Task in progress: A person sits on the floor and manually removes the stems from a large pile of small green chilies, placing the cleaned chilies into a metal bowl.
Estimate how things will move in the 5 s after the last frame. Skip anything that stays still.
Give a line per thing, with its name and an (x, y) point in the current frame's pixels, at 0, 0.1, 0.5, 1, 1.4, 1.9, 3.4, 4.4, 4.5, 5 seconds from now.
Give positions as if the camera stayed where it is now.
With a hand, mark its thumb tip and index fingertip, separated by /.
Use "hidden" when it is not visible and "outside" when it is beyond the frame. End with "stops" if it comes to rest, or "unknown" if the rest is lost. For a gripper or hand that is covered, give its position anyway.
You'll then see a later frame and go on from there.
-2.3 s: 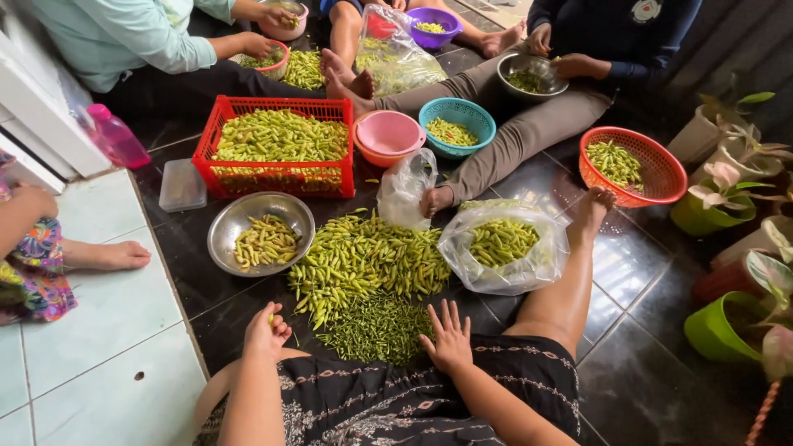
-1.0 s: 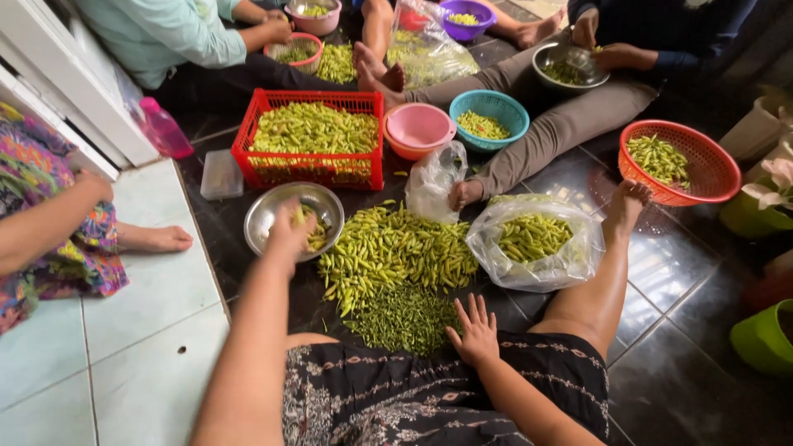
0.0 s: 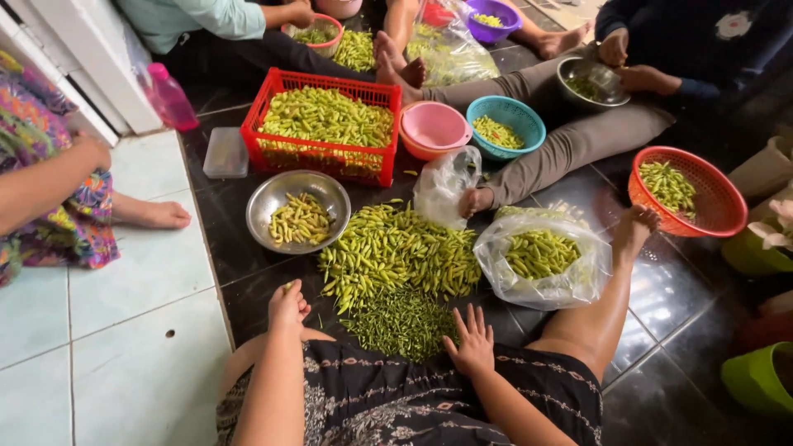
handful of small green chilies: (287, 287) (291, 288) (281, 187) (257, 177) (278, 234) (293, 272) (359, 281) (322, 260) (320, 267) (313, 278)
left hand: (297, 282)/(300, 283) (301, 283)/(303, 283) (295, 185)/(280, 173) (282, 172)/(263, 150) (308, 270)/(303, 281) (301, 263)/(299, 270) (366, 286)/(367, 287) (336, 257)/(337, 255) (330, 263)/(329, 259) (314, 267)/(313, 267)
right hand: (443, 339)/(457, 309) (443, 338)/(457, 308) (443, 335)/(455, 307) (442, 348)/(453, 318) (443, 344)/(454, 313) (427, 316)/(429, 295) (373, 289)/(375, 287) (404, 301)/(403, 295) (401, 287)/(403, 288) (347, 263)/(354, 257)

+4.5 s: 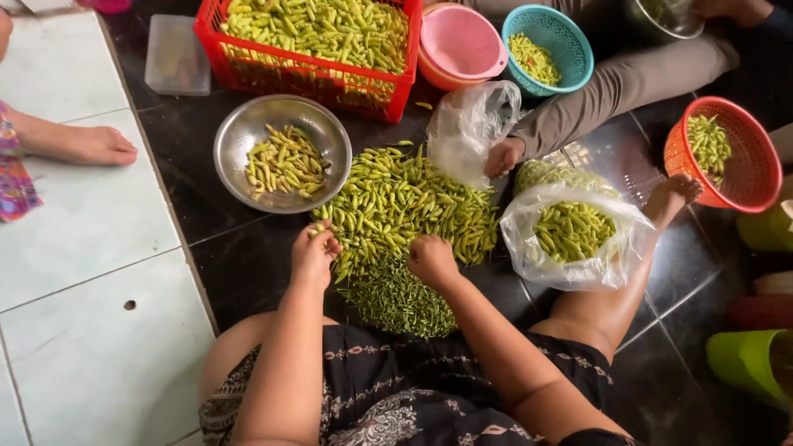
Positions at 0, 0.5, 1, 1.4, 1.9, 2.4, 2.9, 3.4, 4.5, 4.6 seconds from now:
handful of small green chilies: (318, 229) (310, 241) (352, 247) (353, 242) (356, 245) (357, 247) (355, 246) (363, 253) (332, 246) (334, 248)
left hand: (331, 225)/(329, 219) (310, 227)/(309, 227) (369, 241)/(365, 246) (369, 240)/(369, 239) (377, 253)/(373, 243) (381, 250)/(376, 240) (380, 250)/(372, 242) (386, 262)/(379, 253) (334, 226)/(335, 227) (337, 229)/(336, 231)
right hand: (411, 253)/(413, 254) (348, 219)/(357, 213) (374, 252)/(379, 243) (382, 247)/(383, 241) (383, 253)/(385, 248) (387, 250)/(388, 251) (406, 270)/(404, 262) (390, 255)/(391, 254) (373, 207)/(382, 205) (374, 208)/(382, 209)

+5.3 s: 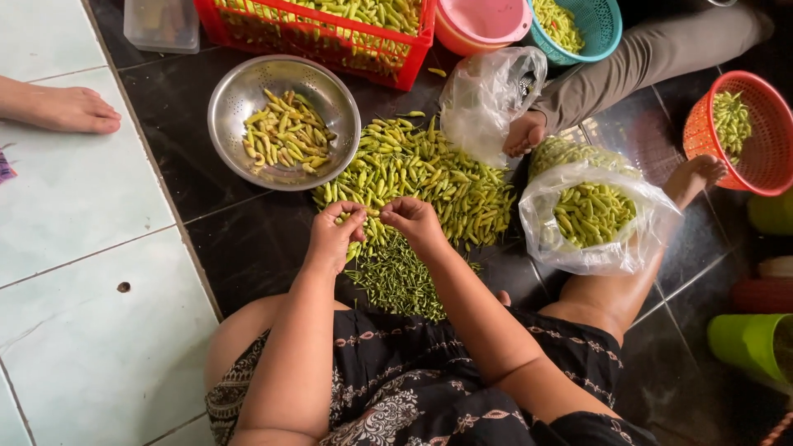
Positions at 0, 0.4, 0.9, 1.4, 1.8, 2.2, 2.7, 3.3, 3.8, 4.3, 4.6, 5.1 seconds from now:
handful of small green chilies: (342, 217) (346, 217) (327, 216) (315, 211) (318, 214) (342, 209) hidden hidden (339, 211) (330, 210) (326, 210) (318, 211)
left hand: (366, 212)/(364, 207) (371, 216)/(368, 209) (345, 203)/(343, 201) (307, 185)/(312, 182) (310, 188)/(319, 188) (361, 202)/(359, 202) (384, 222)/(380, 221) (387, 221)/(383, 220) (348, 194)/(348, 190) (334, 188)/(333, 189) (366, 215)/(369, 208) (374, 220)/(372, 218)
right hand: (380, 217)/(382, 213) (387, 213)/(387, 215) (413, 220)/(415, 222) (417, 251)/(419, 250) (370, 203)/(366, 201) (395, 197)/(401, 202) (385, 208)/(392, 217) (393, 203)/(401, 218) (411, 236)/(415, 234) (359, 197)/(365, 192) (387, 201)/(388, 200) (384, 205)/(390, 210)

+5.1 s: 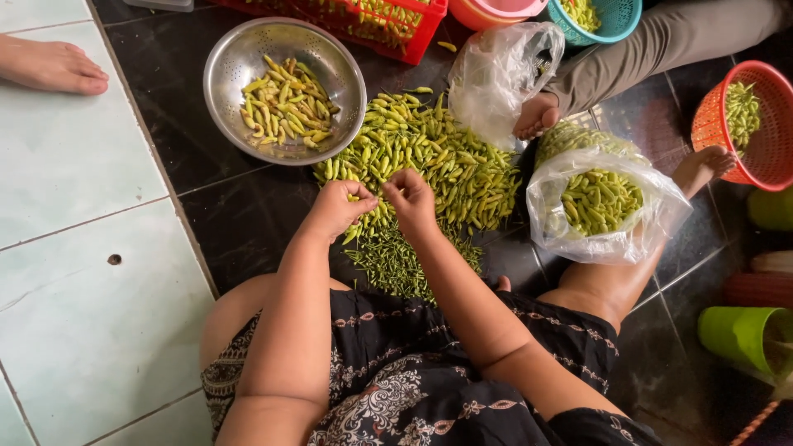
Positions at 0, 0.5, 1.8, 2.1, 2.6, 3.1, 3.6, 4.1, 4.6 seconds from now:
handful of small green chilies: (317, 188) (309, 188) (338, 191) (337, 191) (301, 183) (312, 184) (330, 192) (323, 191) hidden
yellowish blemished chili: hidden hidden (365, 192) (365, 191) (305, 164) (312, 165) (335, 180) (324, 150) hidden
left hand: (374, 201)/(372, 198) (304, 165)/(312, 163) (363, 190)/(361, 187) (362, 191)/(359, 182) (300, 165)/(296, 155) (316, 172)/(310, 151) (335, 184)/(332, 171) (320, 177)/(318, 163) (383, 198)/(380, 192)
right hand: (385, 186)/(391, 191) (367, 207)/(372, 204) (377, 192)/(379, 192) (390, 180)/(393, 184) (346, 214)/(346, 208) (332, 207)/(334, 202) (364, 190)/(366, 177) (331, 163)/(338, 145) (389, 169)/(375, 162)

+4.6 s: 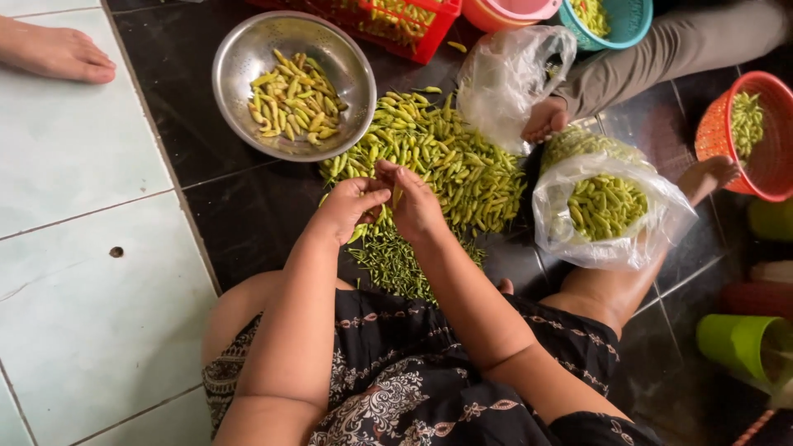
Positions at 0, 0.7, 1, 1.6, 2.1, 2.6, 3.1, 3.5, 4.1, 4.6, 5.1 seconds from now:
handful of small green chilies: hidden hidden hidden (350, 198) (358, 207) (387, 225) (397, 247) (392, 243) (379, 229) (388, 224) (400, 270)
slender green chili: hidden hidden hidden hidden hidden hidden hidden hidden (418, 199) (411, 227) (427, 260)
left hand: (389, 196)/(386, 190) (392, 209)/(393, 210) (392, 205)/(392, 209) (359, 172)/(364, 175) (371, 187)/(371, 188) (400, 237)/(396, 234) (402, 258)/(393, 258) (397, 251)/(392, 254) (397, 219)/(395, 217) (407, 229)/(406, 218) (418, 249)/(411, 252)
right hand: (397, 167)/(383, 160) (402, 198)/(398, 199) (399, 196)/(405, 204) (390, 230)/(397, 229) (390, 206)/(390, 203) (405, 226)/(405, 229) (413, 255)/(414, 261) (424, 240)/(428, 240) (414, 201)/(419, 197) (429, 232)/(429, 230) (450, 267)/(450, 266)

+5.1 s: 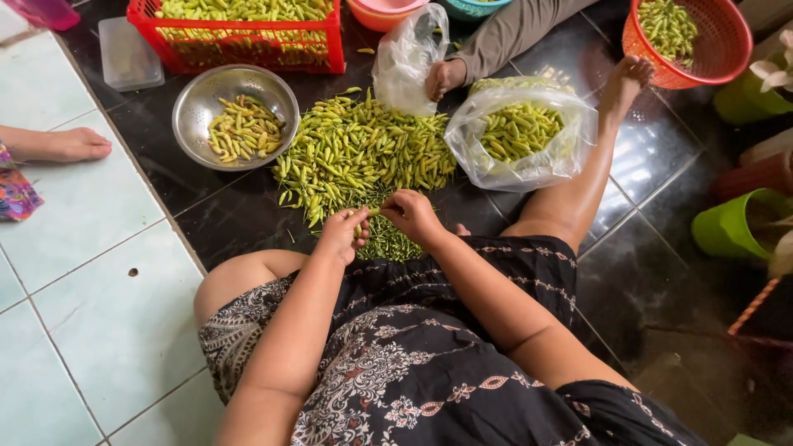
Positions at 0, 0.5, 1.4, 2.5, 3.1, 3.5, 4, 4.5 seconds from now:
left hand: (367, 208)/(365, 214) (352, 215)/(353, 222) (449, 98)/(458, 110) (231, 227)/(226, 216) (267, 212)/(276, 209) (271, 209)/(278, 208) (281, 200)/(284, 204) (295, 201)/(298, 205)
right hand: (384, 207)/(384, 208) (400, 206)/(402, 195) (434, 237)/(435, 231) (426, 247)/(442, 257) (431, 248)/(428, 263) (432, 249)/(428, 263) (407, 238)/(412, 247) (331, 176)/(335, 169)

